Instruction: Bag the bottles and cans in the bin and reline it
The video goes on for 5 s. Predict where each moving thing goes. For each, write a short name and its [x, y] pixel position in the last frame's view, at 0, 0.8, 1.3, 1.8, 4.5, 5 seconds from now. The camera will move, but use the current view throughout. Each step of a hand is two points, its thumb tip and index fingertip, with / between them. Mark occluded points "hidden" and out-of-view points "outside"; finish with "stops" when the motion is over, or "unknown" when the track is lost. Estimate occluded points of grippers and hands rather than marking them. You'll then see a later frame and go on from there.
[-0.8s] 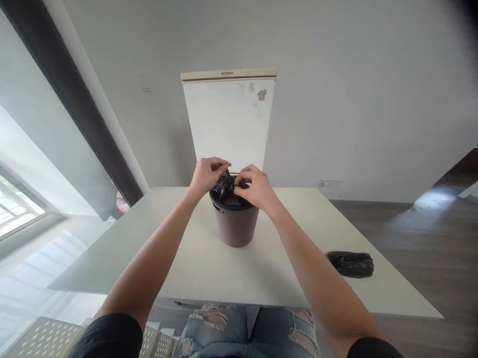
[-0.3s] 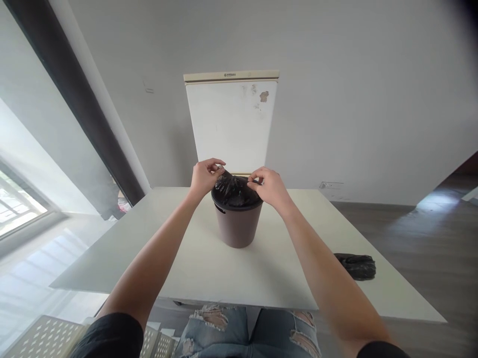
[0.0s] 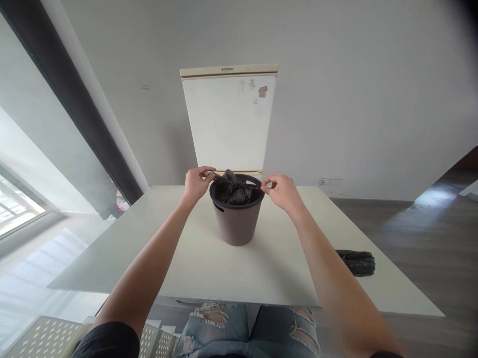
filled black trash bag: [237, 192] [237, 193] [237, 193] [232, 191] [312, 238] [311, 240]
empty black bin liner: [356, 263] [356, 263] [356, 263] [356, 263] [356, 263] [383, 289]
left hand: [214, 175]/[216, 172] [229, 160]/[227, 164] [218, 170]/[216, 175] [196, 187]/[199, 189] [210, 211]/[211, 216] [210, 211]/[211, 215]
right hand: [263, 188]/[263, 190] [252, 164]/[258, 169] [250, 171]/[256, 173] [232, 189]/[235, 179] [358, 241]/[358, 239] [401, 280]/[401, 278]

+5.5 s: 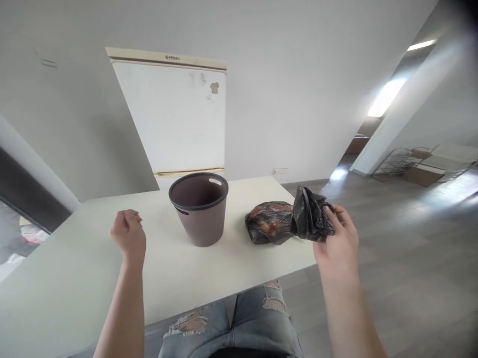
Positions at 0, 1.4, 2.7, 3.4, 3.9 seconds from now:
empty black bin liner: [311, 215] [196, 297] [198, 316] [226, 304] [227, 267]
left hand: [131, 216]/[140, 218] [165, 263]/[178, 284] [153, 271]/[166, 283] [204, 288]/[200, 283] [138, 291]/[150, 263]
right hand: [323, 206]/[327, 209] [229, 268]/[224, 246] [229, 265]/[227, 279] [252, 240]/[247, 243] [306, 213]/[306, 215]

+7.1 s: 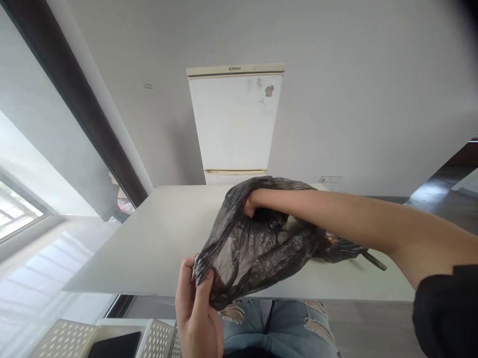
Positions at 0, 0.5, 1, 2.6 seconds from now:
empty black bin liner: [258, 244] [255, 237] [253, 231] [259, 221]
left hand: [206, 270]/[203, 260] [219, 278]/[205, 261] [235, 250]/[240, 232] [232, 240]/[228, 237]

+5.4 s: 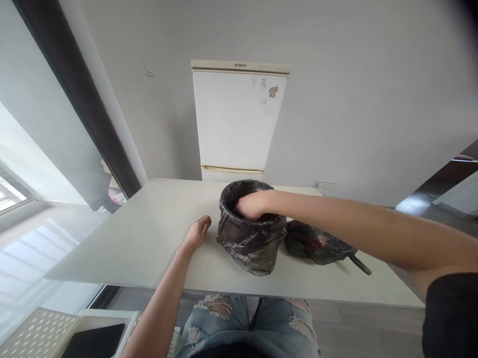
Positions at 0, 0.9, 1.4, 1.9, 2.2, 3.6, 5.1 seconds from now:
mauve plastic waste bin: [249, 221] [249, 221] [249, 221] [248, 218] [248, 217] [311, 190] [314, 191]
filled black trash bag: [317, 244] [317, 244] [317, 244] [317, 244] [317, 244] [317, 244] [306, 235]
empty black bin liner: [250, 229] [248, 226] [247, 225] [247, 223] [248, 222] [313, 184] [318, 186]

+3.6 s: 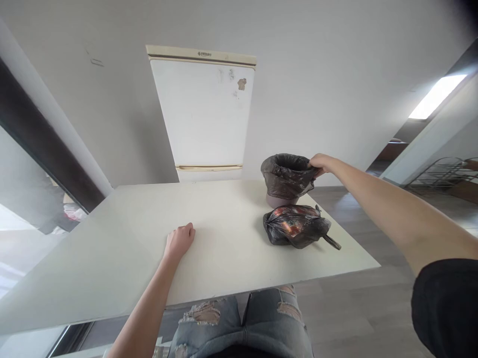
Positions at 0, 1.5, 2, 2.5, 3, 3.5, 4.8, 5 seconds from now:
filled black trash bag: [295, 226] [285, 226] [244, 221] [209, 209] [210, 205] [209, 199] [214, 208] [210, 212]
left hand: [190, 229]/[191, 236] [190, 230]/[191, 236] [189, 229]/[191, 235] [183, 225]/[186, 226] [190, 224]/[193, 221] [224, 205]/[230, 202] [173, 202]/[177, 197] [170, 200]/[176, 200]
right hand: [302, 168]/[305, 167] [300, 216]/[299, 218] [265, 218]/[266, 219] [227, 207]/[228, 208] [229, 207]/[230, 212] [237, 200]/[238, 207] unknown

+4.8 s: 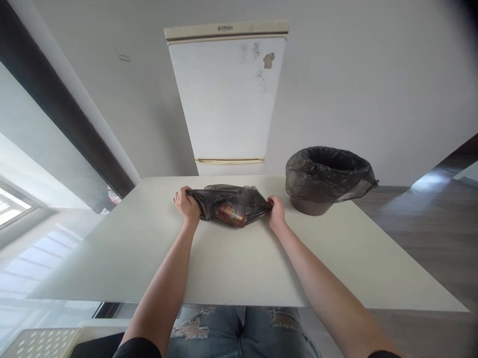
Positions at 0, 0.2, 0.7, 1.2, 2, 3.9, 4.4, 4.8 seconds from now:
orange drink can: hidden hidden hidden [216, 222] [219, 217] hidden [169, 196] [171, 196]
left hand: [189, 197]/[193, 191] [186, 195]/[192, 195] [192, 193]/[195, 196] [202, 195]/[204, 194] [223, 201]/[227, 203] unknown

